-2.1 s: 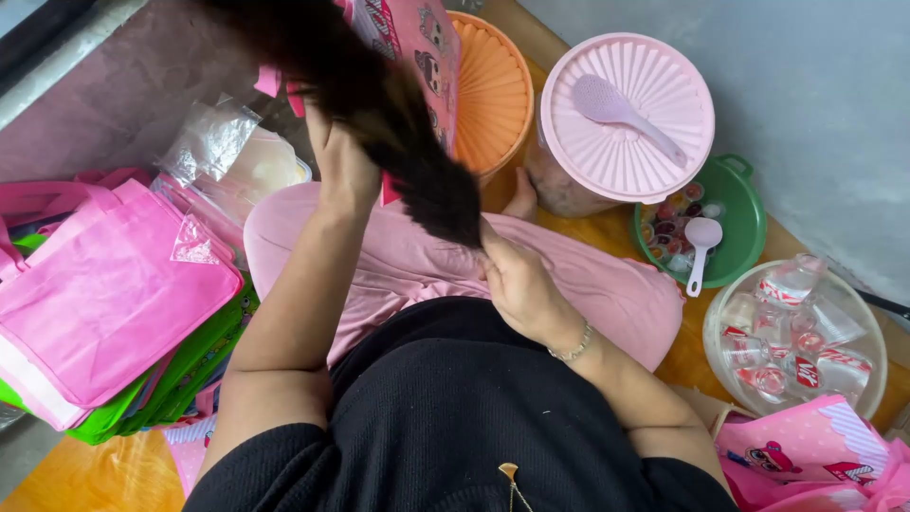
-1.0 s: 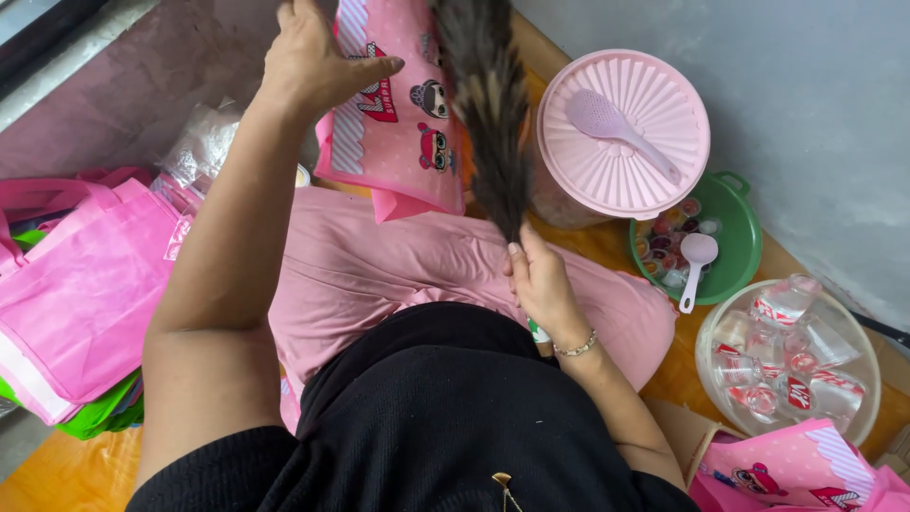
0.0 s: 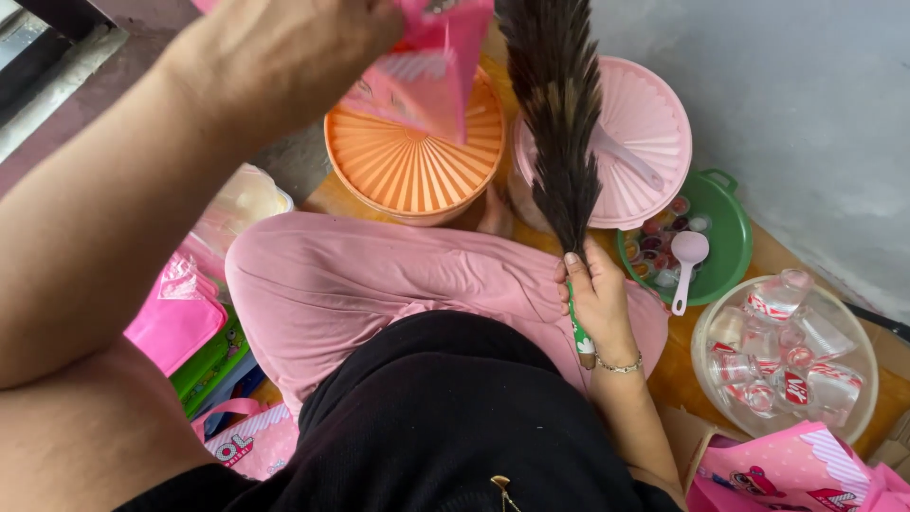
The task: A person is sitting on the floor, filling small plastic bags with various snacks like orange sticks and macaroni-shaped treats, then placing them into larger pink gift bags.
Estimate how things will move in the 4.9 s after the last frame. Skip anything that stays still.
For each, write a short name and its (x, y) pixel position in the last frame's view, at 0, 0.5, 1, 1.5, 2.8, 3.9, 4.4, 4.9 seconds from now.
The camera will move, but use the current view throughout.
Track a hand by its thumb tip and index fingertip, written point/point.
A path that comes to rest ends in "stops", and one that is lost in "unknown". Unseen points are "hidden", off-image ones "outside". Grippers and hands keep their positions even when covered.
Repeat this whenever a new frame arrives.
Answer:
feather duster: (559, 121) (428, 174) (340, 147) (478, 150) (380, 123) (475, 124) (396, 225) (424, 270)
pink LOL gift bag: (419, 64) (344, 81) (393, 84) (395, 106) (347, 129) (322, 115) (201, 141) (233, 156)
left hand: (336, 7)/(368, 38) (300, 151)/(318, 86) (437, 226)/(421, 180) (483, 218)/(398, 138) (346, 143)/(339, 115) (250, 135)/(269, 118) (117, 151)/(122, 125) (182, 147)/(179, 106)
right hand: (571, 255)/(562, 235) (504, 286)/(487, 251) (475, 278)/(456, 259) (496, 245)/(492, 271) (454, 244)/(444, 217) (510, 240)/(504, 216) (464, 295)/(446, 277) (505, 303)/(512, 274)

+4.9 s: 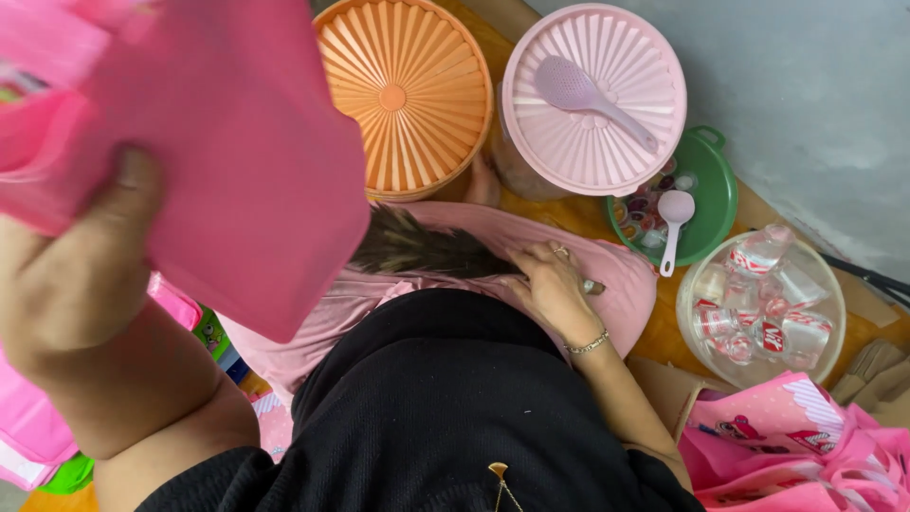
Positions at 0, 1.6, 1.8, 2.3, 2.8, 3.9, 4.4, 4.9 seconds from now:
feather duster: (412, 249) (415, 234) (415, 234) (415, 234) (415, 234) (441, 234) (437, 231) (428, 236)
pink LOL gift bag: (199, 149) hidden outside outside outside hidden hidden hidden
small clear zip bag: (128, 270) (128, 270) (128, 270) (128, 270) (128, 270) hidden (150, 216) (123, 236)
left hand: (136, 145)/(125, 93) (563, 374)/(602, 336) (546, 370)/(583, 331) (513, 352)/(538, 308) (363, 318)/(360, 287) (145, 261)/(116, 262) (251, 194)/(223, 191) (167, 205)/(166, 204)

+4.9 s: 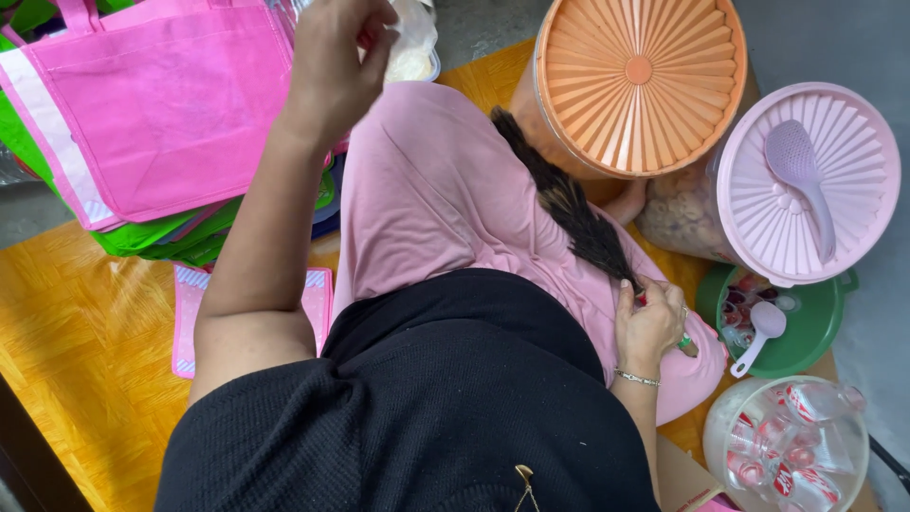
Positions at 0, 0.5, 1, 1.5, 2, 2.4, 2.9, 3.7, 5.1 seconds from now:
feather duster: (572, 210) (601, 205) stops
small clear zip bag: (398, 31) (631, 246) (656, 290) (657, 327) (657, 305) (645, 300) (622, 299) (625, 257) (505, 131)
lilac rice paddle: (802, 176) (802, 176) (802, 176) (802, 176) (802, 176) (802, 176) (802, 176) (802, 176) (577, 154)
left hand: (380, 31)/(384, 30) (602, 285)/(589, 283) (621, 282)/(642, 218) (629, 325)/(643, 285) (641, 306)/(627, 282) (641, 300)/(614, 262) (639, 303)/(614, 263) (546, 268)/(578, 149) (511, 154)/(484, 92)
right hand: (628, 283)/(641, 277) (628, 264)/(655, 207) (700, 285)/(685, 272) (690, 291)/(678, 317) (668, 302)/(681, 297) (675, 292)/(687, 289) (658, 285)/(677, 298) (656, 256)/(665, 240) (599, 177)/(619, 154)

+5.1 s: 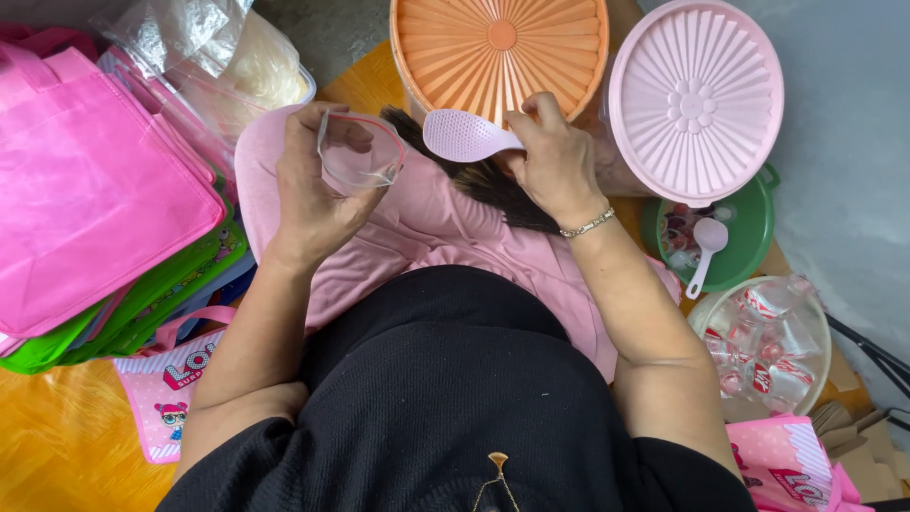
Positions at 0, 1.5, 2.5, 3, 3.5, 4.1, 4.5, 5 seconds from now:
small clear zip bag: (360, 154) (335, 169) (366, 161) (375, 152) (333, 146) (358, 131) (374, 116) outside
lilac rice paddle: (476, 137) (419, 134) (631, 150) (540, 52) (513, 43) (502, 73) (495, 59) (571, 6)
orange ribbed lid: (500, 37) (505, 45) (709, 94) (699, 79) stops
left hand: (390, 166)/(340, 113) (365, 174)/(318, 128) (391, 169)/(355, 127) (399, 163)/(363, 121) (356, 153)/(318, 112) (379, 142)/(347, 101) (400, 129)/(362, 82) (494, 34)/outside
right hand: (503, 154)/(513, 127) (466, 135)/(468, 133) (649, 165)/(658, 161) (567, 68)/(579, 70) (513, 53)/(521, 56) (501, 87)/(487, 88) (520, 63)/(495, 62) (603, 21)/(575, 11)

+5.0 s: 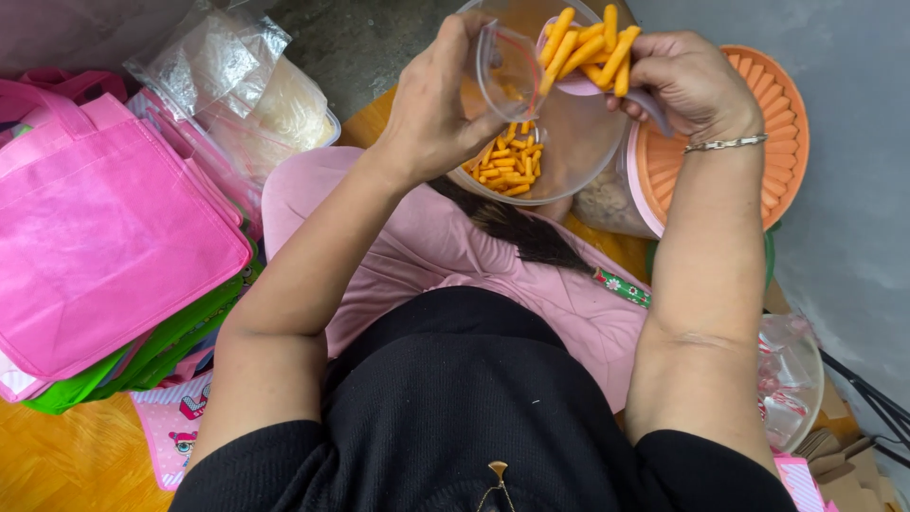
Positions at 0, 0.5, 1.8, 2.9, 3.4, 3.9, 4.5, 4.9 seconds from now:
small clear zip bag: (509, 74) (563, 67) (517, 86) (475, 60) (423, 39) (481, 38) (546, 60) (533, 63)
lilac rice paddle: (597, 74) (613, 57) (555, 75) hidden (515, 104) (608, 70) (589, 41) (603, 17)
left hand: (527, 108)/(491, 30) (574, 100)/(548, 37) (515, 104)/(504, 50) (496, 74)/(457, 12) (462, 36)/outside (505, 56)/outside (569, 86)/(536, 25) (546, 89)/(524, 30)
right hand: (625, 85)/(599, 73) (657, 60)/(635, 62) (587, 91)/(577, 84) (519, 122)/(515, 114) (529, 108)/(510, 108) (637, 71)/(607, 55) (624, 56)/(624, 47) (579, 65)/(619, 8)

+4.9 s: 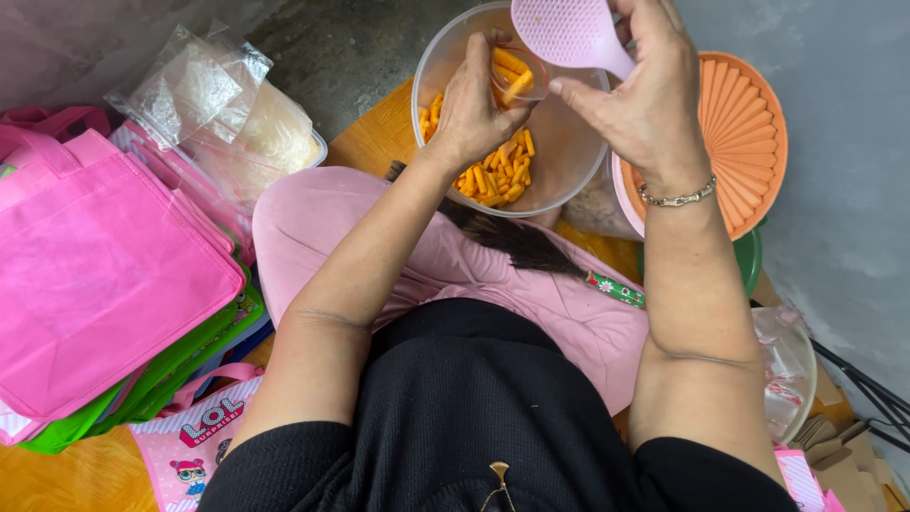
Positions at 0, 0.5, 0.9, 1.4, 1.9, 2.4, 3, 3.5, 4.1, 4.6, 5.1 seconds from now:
small clear zip bag: (515, 77) (564, 53) (520, 157) (518, 166) (536, 181) (514, 188) (498, 173) (471, 135) (416, 157) (408, 159) (410, 154)
lilac rice paddle: (580, 34) (639, 36) (548, 117) (546, 133) (606, 155) (584, 189) (566, 172) (575, 89) (503, 90) (488, 151) (500, 117)
left hand: (529, 102)/(504, 45) (524, 112)/(443, 8) (471, 115)/(433, 57) (481, 150)/(461, 83) (535, 227)/(548, 180) (539, 235)/(516, 171) (540, 219)/(533, 132) (494, 167)/(450, 104) (445, 177)/(400, 128) (437, 178)/(393, 123) (440, 172)/(395, 119)
right hand: (559, 80)/(594, 25) (655, 70)/(638, 37) (584, 142)/(564, 136) (561, 165)/(549, 161) (599, 171)/(589, 168) (617, 195)/(583, 188) (596, 179)/(567, 173) (554, 119)/(555, 98) (512, 105)/(519, 101) (491, 147)/(479, 142) (528, 117)/(503, 119)

